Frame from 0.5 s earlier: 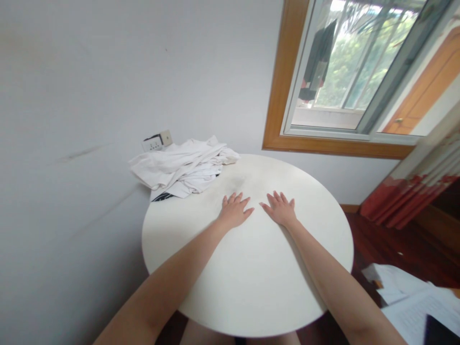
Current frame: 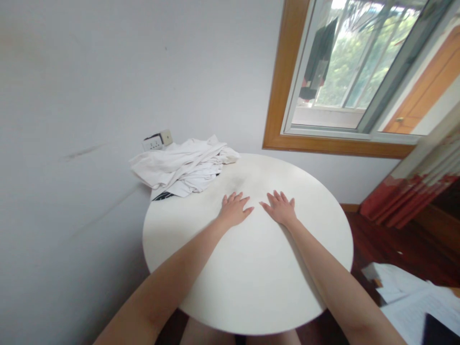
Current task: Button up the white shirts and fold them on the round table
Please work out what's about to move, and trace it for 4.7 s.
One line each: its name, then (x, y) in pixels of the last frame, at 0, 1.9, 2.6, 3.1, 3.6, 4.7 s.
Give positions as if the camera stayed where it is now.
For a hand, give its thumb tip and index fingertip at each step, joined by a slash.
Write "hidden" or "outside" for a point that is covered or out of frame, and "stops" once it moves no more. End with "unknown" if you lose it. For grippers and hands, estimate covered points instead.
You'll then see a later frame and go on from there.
white button-up shirt: (179, 162) (248, 176) (224, 187) (244, 189) (275, 247) (256, 239)
left hand: (251, 207)/(248, 196) (324, 236)/(325, 230) (180, 213)/(181, 203) (187, 211)/(183, 211) (289, 312)/(298, 306) (113, 149)/(110, 143)
right hand: (263, 203)/(269, 194) (285, 185)/(274, 192) (273, 199)/(273, 197) (302, 186)/(301, 186) (321, 186)/(319, 181) (314, 273)/(301, 266)

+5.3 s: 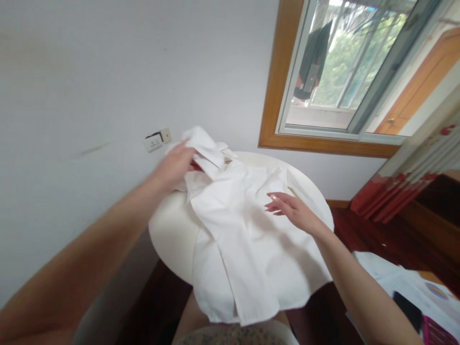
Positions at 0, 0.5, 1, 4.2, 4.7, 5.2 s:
white button-up shirt: (248, 230) (252, 225) (252, 232) (289, 160) (254, 225) (252, 228)
left hand: (197, 151)/(204, 150) (295, 268)/(305, 264) (232, 173)/(237, 172) outside (237, 120)/(234, 121) (236, 166)/(235, 166)
right hand: (274, 199)/(267, 199) (268, 202)/(264, 190) (255, 181)/(262, 175) unknown

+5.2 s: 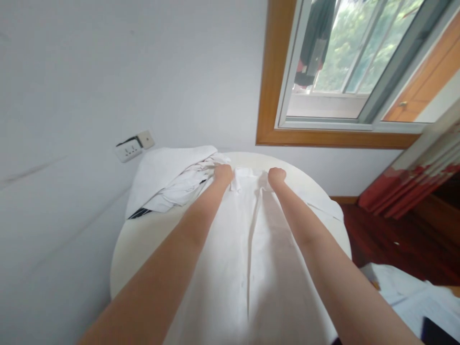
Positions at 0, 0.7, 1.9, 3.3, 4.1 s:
white button-up shirt: (252, 249) (247, 265) (243, 273) (246, 269) (251, 264)
left hand: (229, 173)/(228, 173) (233, 181)/(235, 175) (236, 204)/(237, 193) (216, 220)/(210, 206) (256, 225)/(256, 210)
right hand: (273, 174)/(272, 175) (268, 177)/(270, 176) (253, 202)/(255, 204) (284, 204)/(287, 195) (312, 192)/(313, 188)

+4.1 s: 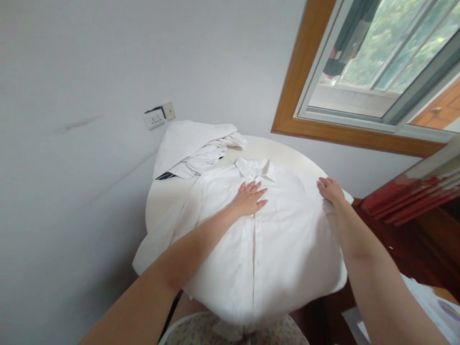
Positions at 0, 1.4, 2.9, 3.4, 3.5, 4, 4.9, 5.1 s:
white button-up shirt: (255, 235) (250, 247) (250, 242) (252, 245) (253, 245) (252, 244) (253, 235) (253, 237)
left hand: (266, 201)/(267, 189) (175, 182)/(175, 186) (170, 171)/(163, 180) (229, 185)/(232, 180) (234, 190)/(234, 181) (230, 186)/(230, 178) (237, 182)/(232, 173) (229, 180)/(229, 170)
right hand: (320, 182)/(322, 179) (257, 216)/(258, 201) unknown

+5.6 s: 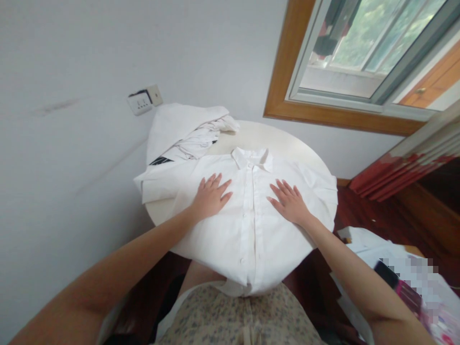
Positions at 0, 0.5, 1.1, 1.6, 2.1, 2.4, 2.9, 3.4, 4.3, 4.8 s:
left hand: (231, 194)/(230, 181) (231, 205)/(231, 188) (222, 233)/(223, 209) (241, 168)/(237, 157) (239, 163)/(236, 152) (246, 164)/(238, 153) (245, 164)/(248, 157) (244, 164)/(245, 157) (245, 166)/(248, 164) (244, 167)/(246, 168)
right hand: (271, 200)/(272, 186) (273, 202)/(274, 186) (296, 213)/(301, 198) (261, 169)/(266, 161) (261, 162)/(263, 154) (254, 164)/(260, 156) (251, 163)/(250, 156) (257, 164)/(253, 160) (261, 163)/(258, 161) (264, 160)/(259, 160)

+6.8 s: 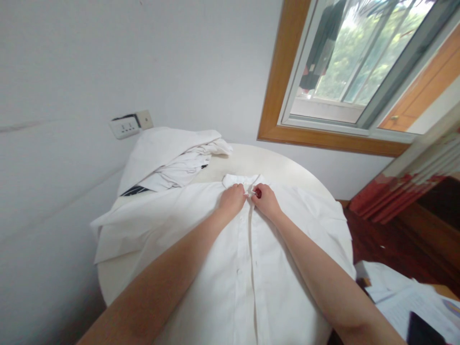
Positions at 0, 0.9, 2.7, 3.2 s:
left hand: (246, 195)/(242, 194) (246, 193)/(243, 194) (243, 184)/(243, 186) (245, 184)/(244, 186)

